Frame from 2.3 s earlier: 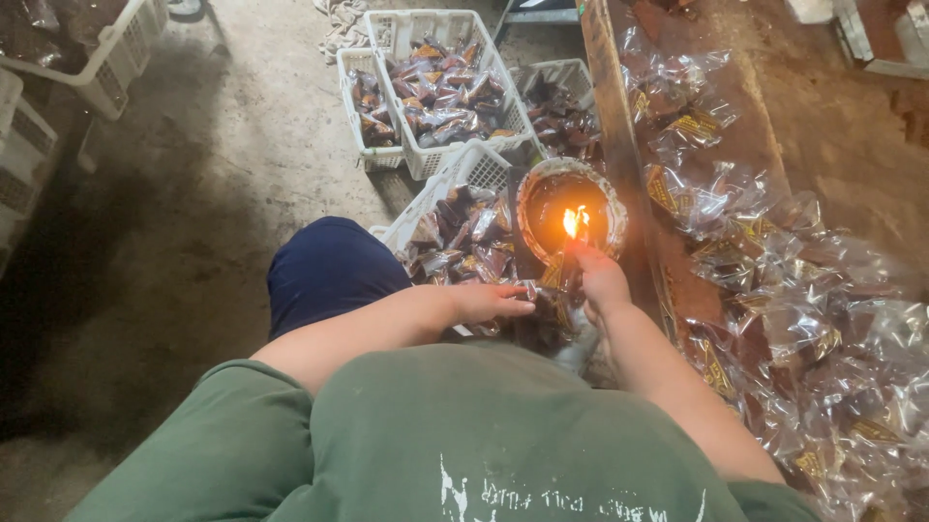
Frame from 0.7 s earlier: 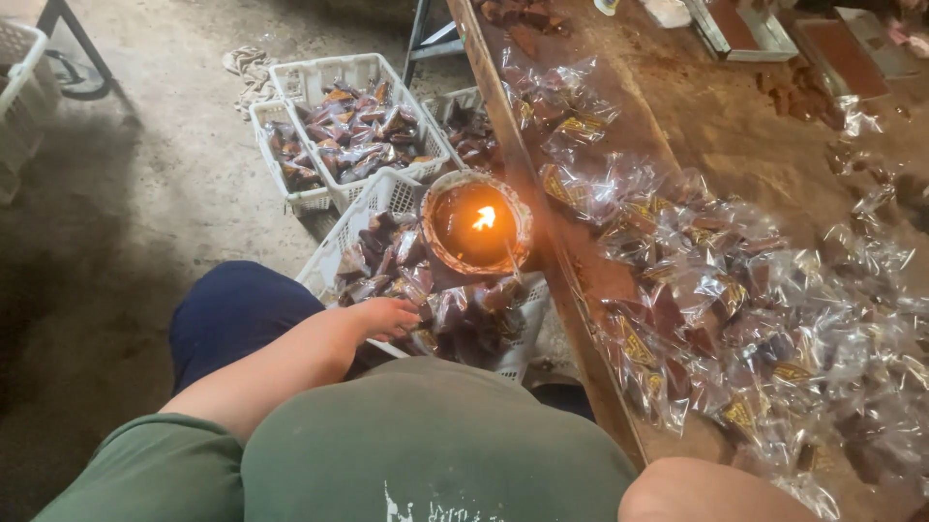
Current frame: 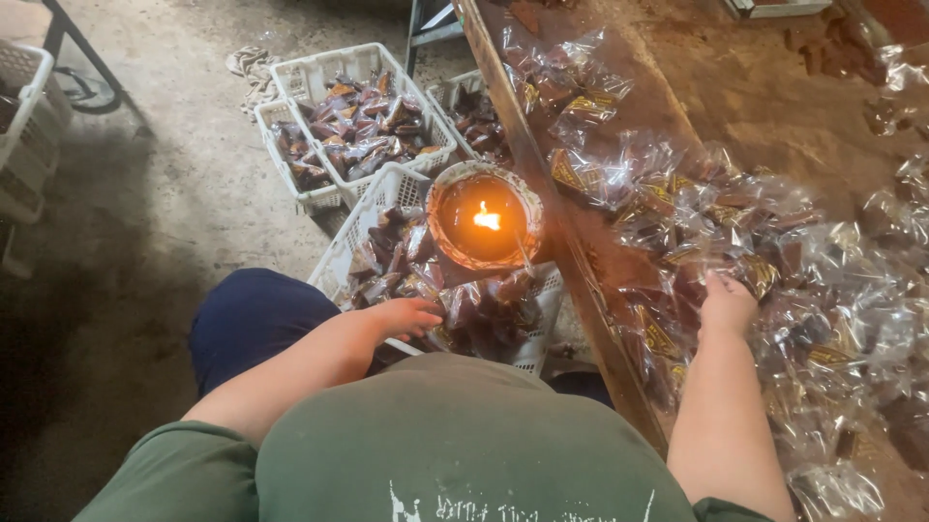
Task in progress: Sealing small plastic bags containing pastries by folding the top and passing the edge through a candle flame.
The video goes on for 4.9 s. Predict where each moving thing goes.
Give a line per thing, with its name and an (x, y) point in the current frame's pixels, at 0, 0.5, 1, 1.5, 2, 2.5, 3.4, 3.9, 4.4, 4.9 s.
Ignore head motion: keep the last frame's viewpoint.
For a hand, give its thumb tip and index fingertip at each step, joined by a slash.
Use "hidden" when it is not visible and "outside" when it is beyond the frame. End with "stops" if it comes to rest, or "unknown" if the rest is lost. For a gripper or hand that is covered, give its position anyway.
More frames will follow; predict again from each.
clear bag of brown pastry with yellow label: (703, 281) (476, 305) (467, 308) (458, 314) (467, 314) (481, 272) hidden hidden hidden hidden
clear bag of brown pastry with yellow label: hidden hidden hidden hidden hidden hidden hidden hidden (668, 252) (466, 316)
left hand: (439, 318)/(435, 307) (453, 309)/(454, 299) (458, 308)/(452, 299) (455, 302)/(447, 306) (464, 337)/(463, 319) (456, 315)/(455, 304) (445, 331)/(448, 314) (446, 328)/(446, 314) (456, 318)/(466, 302) (456, 309)/(452, 309)
right hand: (707, 272)/(713, 274) (496, 304)/(494, 294) (485, 298)/(490, 272) (481, 290)/(475, 272) (488, 277)/(485, 283) (479, 252)/(486, 256) (530, 298)/(524, 297) (652, 268)/(679, 248) (638, 245)/(661, 245) (493, 296)/(483, 280)

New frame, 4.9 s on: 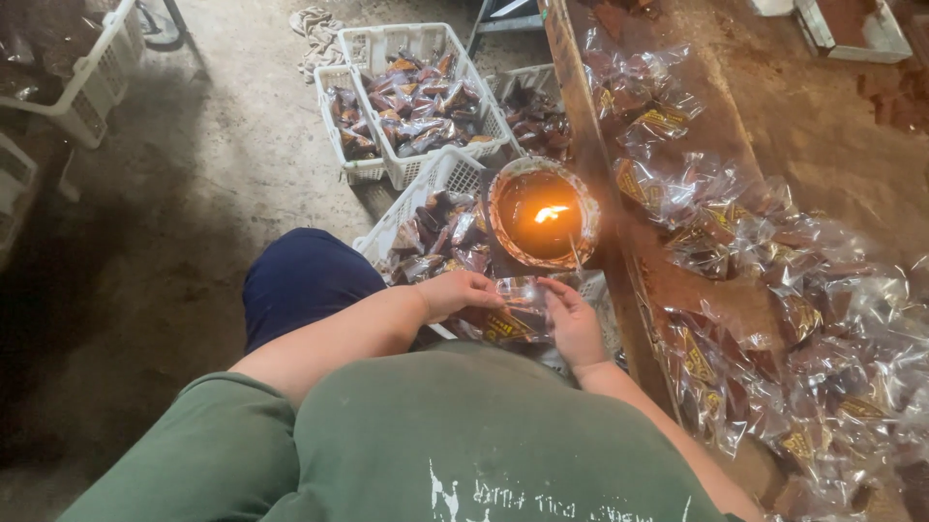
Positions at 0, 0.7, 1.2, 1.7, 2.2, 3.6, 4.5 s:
clear bag of brown pastry with yellow label: (515, 310) (504, 305) (530, 277) (514, 311) hidden hidden hidden
clear bag of brown pastry with yellow label: hidden hidden hidden hidden (706, 312) (522, 313) (519, 294)
left hand: (507, 302)/(502, 302) (511, 330)/(513, 319) (508, 309)/(502, 309) (498, 302)/(495, 295) (485, 292)/(481, 280) (511, 340)/(512, 315) (506, 298)/(508, 299)
right hand: (544, 296)/(537, 278) (513, 293)/(510, 286) (537, 244)/(533, 257) (557, 291)/(555, 297) (686, 310)/(709, 306) (536, 286)/(532, 290) (536, 264)/(535, 279)

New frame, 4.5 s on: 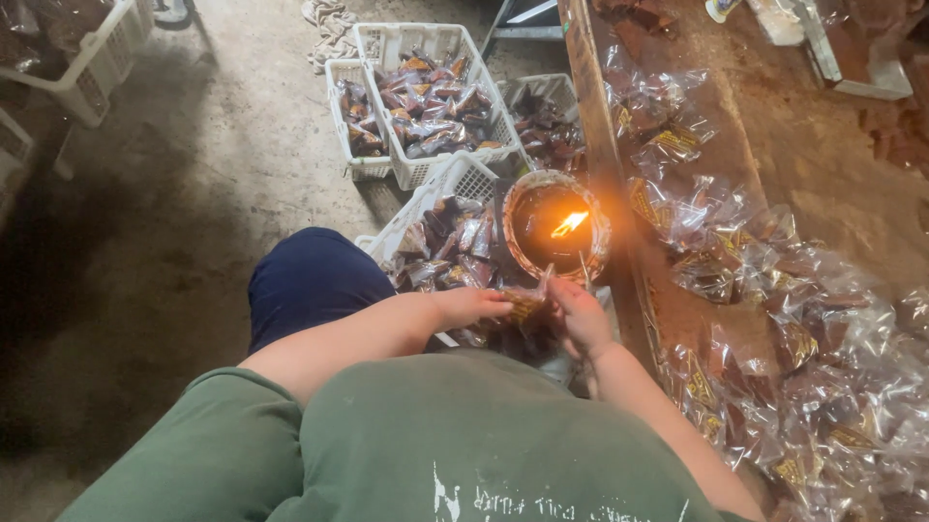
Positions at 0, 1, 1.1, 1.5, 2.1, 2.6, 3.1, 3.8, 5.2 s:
clear bag of brown pastry with yellow label: hidden (764, 342) (761, 339) (532, 313) (521, 312) (529, 322) (515, 319) (541, 294) hidden
left hand: (515, 308)/(516, 308) (498, 300)/(494, 288) (499, 305)/(499, 293) (511, 341)/(526, 314) (518, 303)/(510, 301) (518, 352)/(515, 325) (525, 307)/(535, 301) (520, 314)/(509, 322) (507, 312)/(505, 300)
right hand: (548, 276)/(547, 290) (725, 347)/(759, 354) (754, 340)/(768, 342) (550, 325)/(556, 307) (536, 312)/(539, 308) (552, 289)/(543, 294) (510, 321)/(504, 313) (552, 262)/(551, 274) (706, 329)/(713, 337)

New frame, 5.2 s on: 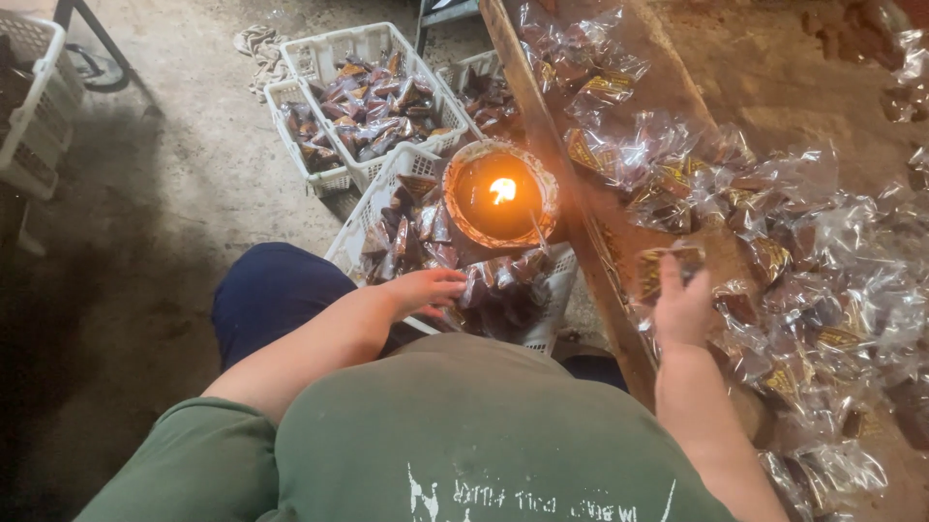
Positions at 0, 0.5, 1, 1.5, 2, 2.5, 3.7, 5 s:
clear bag of brown pastry with yellow label: (666, 273) (481, 283) (476, 285) (464, 292) (487, 246) (479, 295) hidden hidden
left hand: (464, 289)/(465, 278) (466, 286)/(469, 278) (460, 274)/(465, 260) (478, 303)/(480, 290) (471, 295)/(470, 294) (469, 296)/(472, 286) (321, 253)/(291, 225) (285, 263)/(265, 255)
right hand: (651, 261)/(665, 268) (493, 294)/(517, 248) (501, 274)/(501, 284) (471, 275)/(466, 273) (489, 210)/(490, 231) (499, 290)/(500, 300) (859, 273)/(902, 277) (761, 268)/(759, 282)

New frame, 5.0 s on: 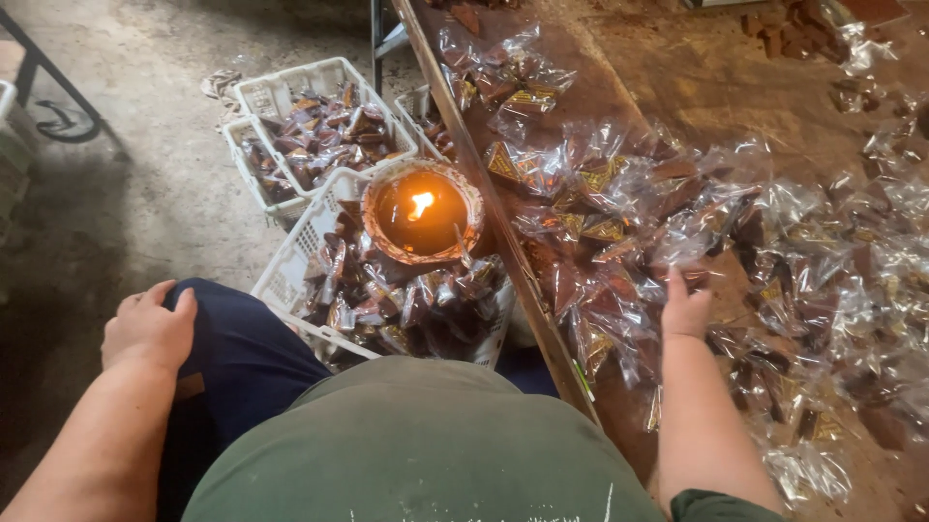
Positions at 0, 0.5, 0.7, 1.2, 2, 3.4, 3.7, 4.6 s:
clear bag of brown pastry with yellow label: (688, 249) (437, 260) (428, 276) (443, 312) (438, 294) (433, 306) (420, 319) hidden
left hand: (186, 290)/(173, 284) (442, 302)/(424, 238) (426, 305)/(429, 275) (437, 318)/(423, 300) (447, 318)/(438, 307) (438, 304)/(422, 272) (418, 299)/(406, 284) (454, 348)/(443, 274)
right hand: (678, 267)/(682, 282) (479, 248)/(447, 244) (444, 284)/(456, 240) (457, 287)/(459, 242) (457, 270)/(454, 260) (441, 293)/(457, 312) (488, 273)/(490, 273) (520, 244)/(514, 248)

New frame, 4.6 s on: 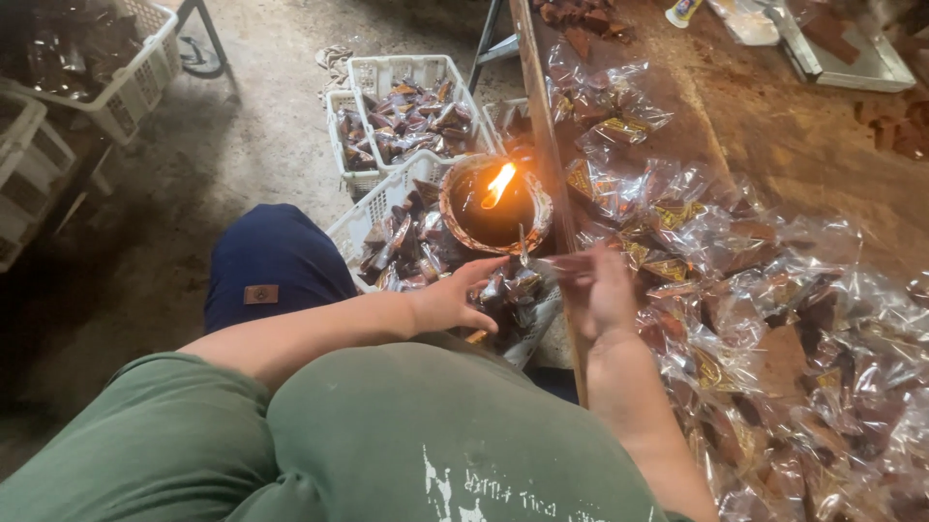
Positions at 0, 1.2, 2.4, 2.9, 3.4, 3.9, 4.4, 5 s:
clear bag of brown pastry with yellow label: (566, 268) (476, 294) (488, 289) (495, 285) (498, 250) (507, 257) (499, 288) hidden
left hand: (497, 329)/(504, 259) (478, 274)/(484, 258) (477, 275)/(474, 276) (493, 324)/(482, 289) (495, 273)/(493, 273) (500, 274)/(496, 282) (494, 294)/(492, 264) (484, 298)/(485, 279)
right hand: (591, 243)/(583, 247) (479, 318)/(484, 268) (503, 280)/(508, 263) (542, 262)/(539, 265) (570, 247)/(558, 237) (528, 255)/(518, 253) (520, 270)/(523, 270) (589, 267)/(615, 266)

